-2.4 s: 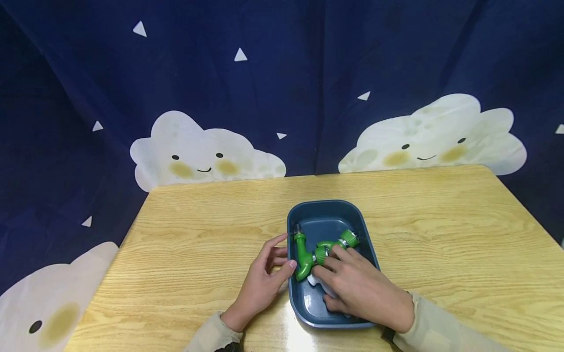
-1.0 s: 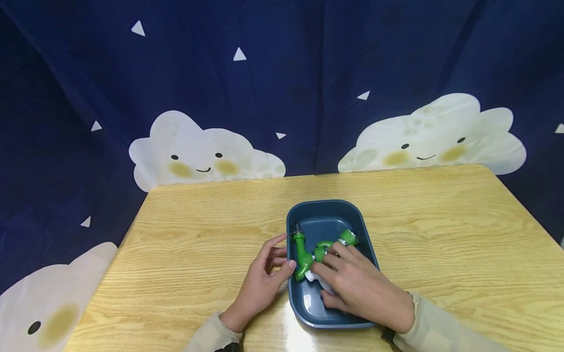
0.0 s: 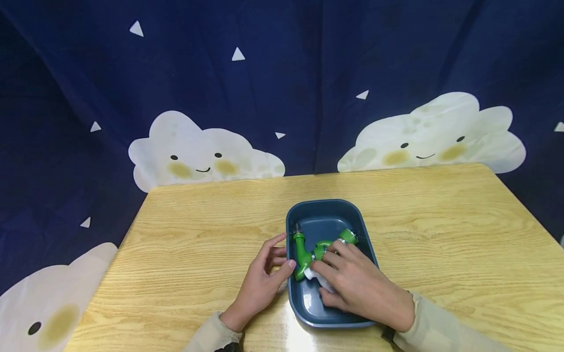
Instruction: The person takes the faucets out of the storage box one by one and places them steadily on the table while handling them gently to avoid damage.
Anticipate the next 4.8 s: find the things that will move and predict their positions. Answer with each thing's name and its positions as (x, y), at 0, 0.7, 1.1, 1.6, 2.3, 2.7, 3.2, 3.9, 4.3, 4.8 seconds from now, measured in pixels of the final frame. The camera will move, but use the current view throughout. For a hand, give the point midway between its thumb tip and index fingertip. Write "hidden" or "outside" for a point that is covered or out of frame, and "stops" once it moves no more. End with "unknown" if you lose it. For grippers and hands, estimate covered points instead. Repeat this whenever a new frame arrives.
white faucet: (325, 284) (325, 281) (325, 279) (326, 279) (325, 278) (325, 277) (325, 277) (327, 272) (330, 269) (332, 266)
right hand: (317, 277) (318, 275) (318, 273) (318, 272) (319, 272) (319, 272) (319, 272) (321, 267) (323, 264) (326, 261)

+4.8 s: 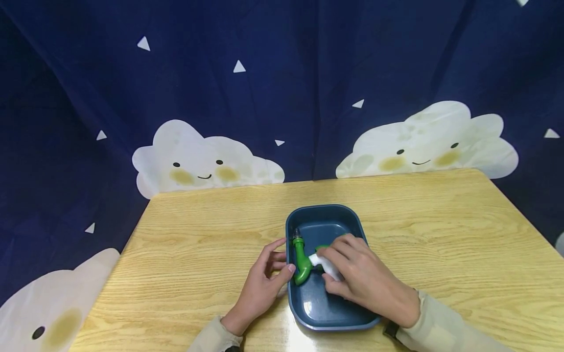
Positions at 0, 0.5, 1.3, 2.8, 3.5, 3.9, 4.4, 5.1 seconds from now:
white faucet: (330, 269) (332, 267) (333, 265) (340, 258) (344, 254) (347, 251) (350, 248) (355, 244)
right hand: (324, 264) (326, 262) (327, 259) (333, 252) (338, 249) (341, 245) (343, 242) (348, 238)

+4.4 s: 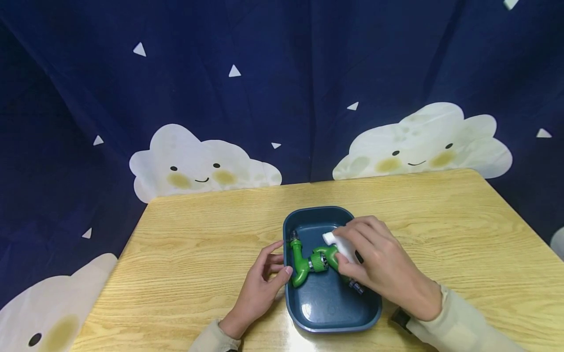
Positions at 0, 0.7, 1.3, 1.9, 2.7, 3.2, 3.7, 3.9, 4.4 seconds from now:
white faucet: (346, 249) (351, 245) (354, 240) (358, 236) (364, 230) (367, 226) (370, 225) stops
right hand: (340, 243) (344, 239) (348, 235) (353, 232) (359, 225) (362, 221) (365, 219) stops

